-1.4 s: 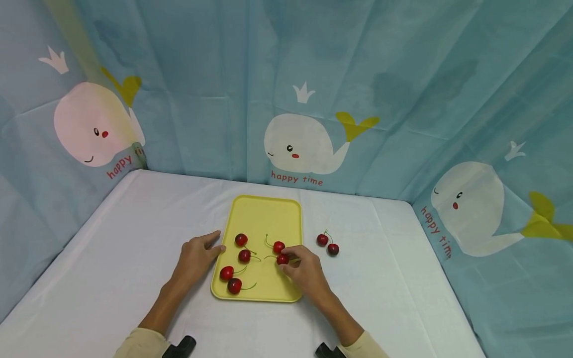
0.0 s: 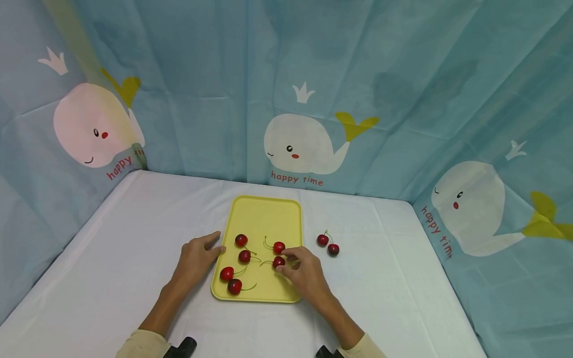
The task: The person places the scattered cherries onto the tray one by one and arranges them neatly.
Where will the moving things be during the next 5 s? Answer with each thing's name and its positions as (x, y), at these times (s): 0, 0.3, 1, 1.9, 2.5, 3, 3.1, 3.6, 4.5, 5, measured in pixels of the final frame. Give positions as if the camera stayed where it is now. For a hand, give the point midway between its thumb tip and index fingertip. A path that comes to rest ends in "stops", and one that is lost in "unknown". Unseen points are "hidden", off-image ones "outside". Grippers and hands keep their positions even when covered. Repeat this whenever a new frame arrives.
right hand: (273, 264) (281, 260) (297, 254) (315, 251) (327, 250) (329, 248) (329, 248) stops

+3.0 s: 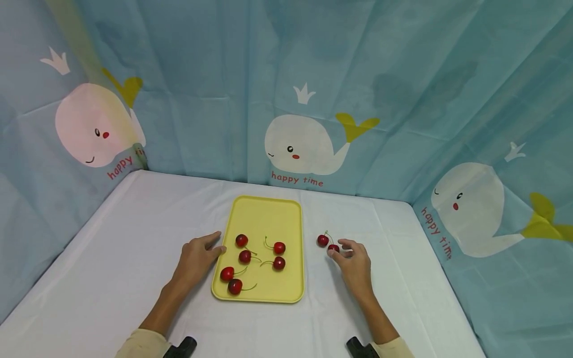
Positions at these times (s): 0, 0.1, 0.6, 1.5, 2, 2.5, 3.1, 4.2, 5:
red cherry with stem: (333, 250) (333, 250) (333, 249) (335, 252) (332, 251) (323, 253) (310, 259) (290, 268) (283, 274)
right hand: (329, 249) (329, 249) (326, 250) (328, 252) (326, 252) (317, 254) (303, 261) (282, 273) (276, 279)

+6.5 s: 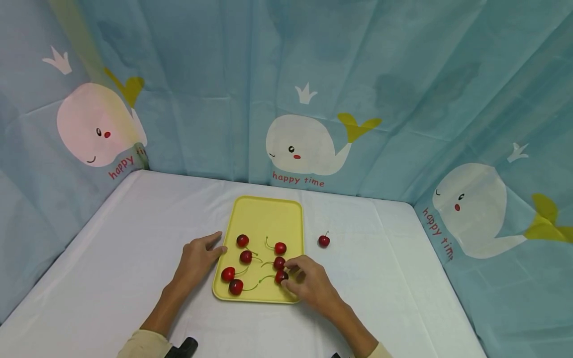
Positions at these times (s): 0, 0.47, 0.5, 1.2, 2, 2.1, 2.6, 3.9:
right hand: (278, 278) (283, 271) (284, 271) (299, 254) (316, 242) (317, 241) (318, 239) (313, 245)

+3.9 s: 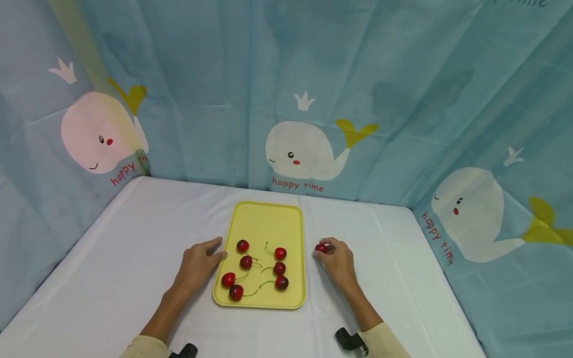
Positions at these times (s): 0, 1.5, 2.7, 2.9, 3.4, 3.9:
red cherry with stem: (321, 250) (307, 265) (294, 283) (291, 287) (285, 295) hidden
right hand: (313, 250) (301, 269) (286, 288) (283, 292) (277, 300) unknown

